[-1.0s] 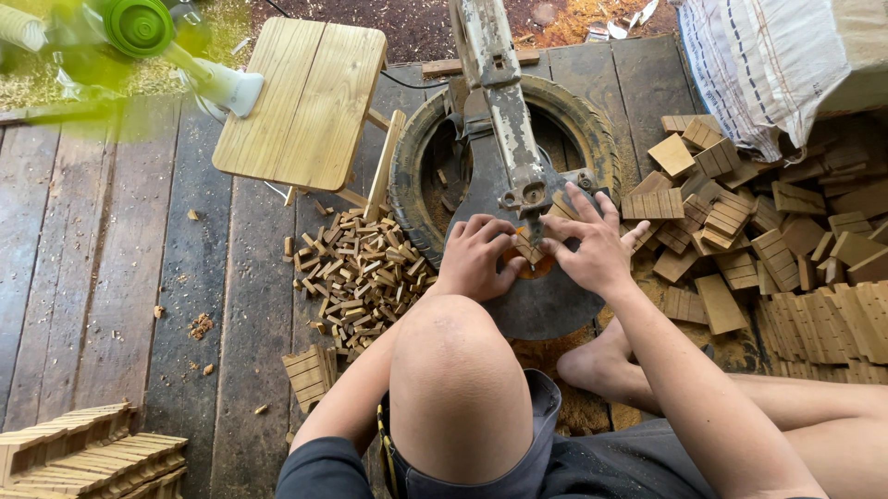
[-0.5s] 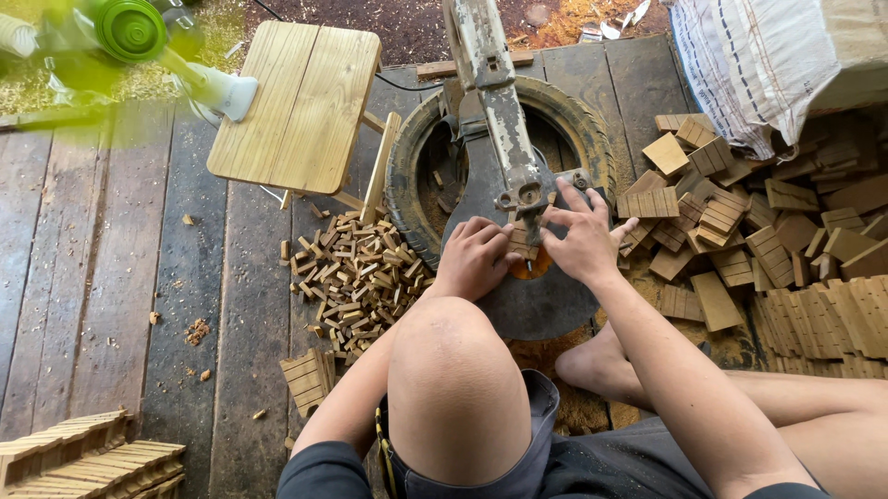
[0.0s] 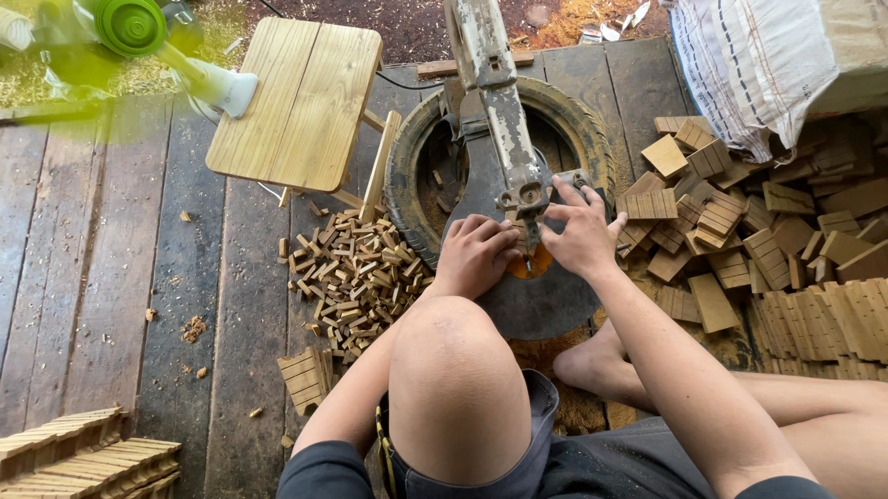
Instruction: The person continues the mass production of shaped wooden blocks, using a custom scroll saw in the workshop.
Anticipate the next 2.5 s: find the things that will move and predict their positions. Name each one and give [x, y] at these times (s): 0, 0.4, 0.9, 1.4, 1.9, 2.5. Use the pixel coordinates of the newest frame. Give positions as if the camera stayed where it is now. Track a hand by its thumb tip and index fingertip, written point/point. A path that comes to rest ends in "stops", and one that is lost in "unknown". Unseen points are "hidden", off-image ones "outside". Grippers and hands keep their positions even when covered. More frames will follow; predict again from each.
grooved wooden block: [524, 236] [522, 229] [618, 240] [706, 197] [400, 229] hidden
left hand: [519, 250]/[517, 233] [519, 252]/[518, 240] [439, 304]/[433, 299] [423, 223]/[417, 203] [436, 210]/[399, 157] [657, 368]/[658, 352]
right hand: [543, 229]/[539, 221] [541, 215]/[540, 195] [616, 251]/[643, 204] [714, 225]/[784, 158] [617, 210]/[623, 167] [695, 310]/[706, 287]

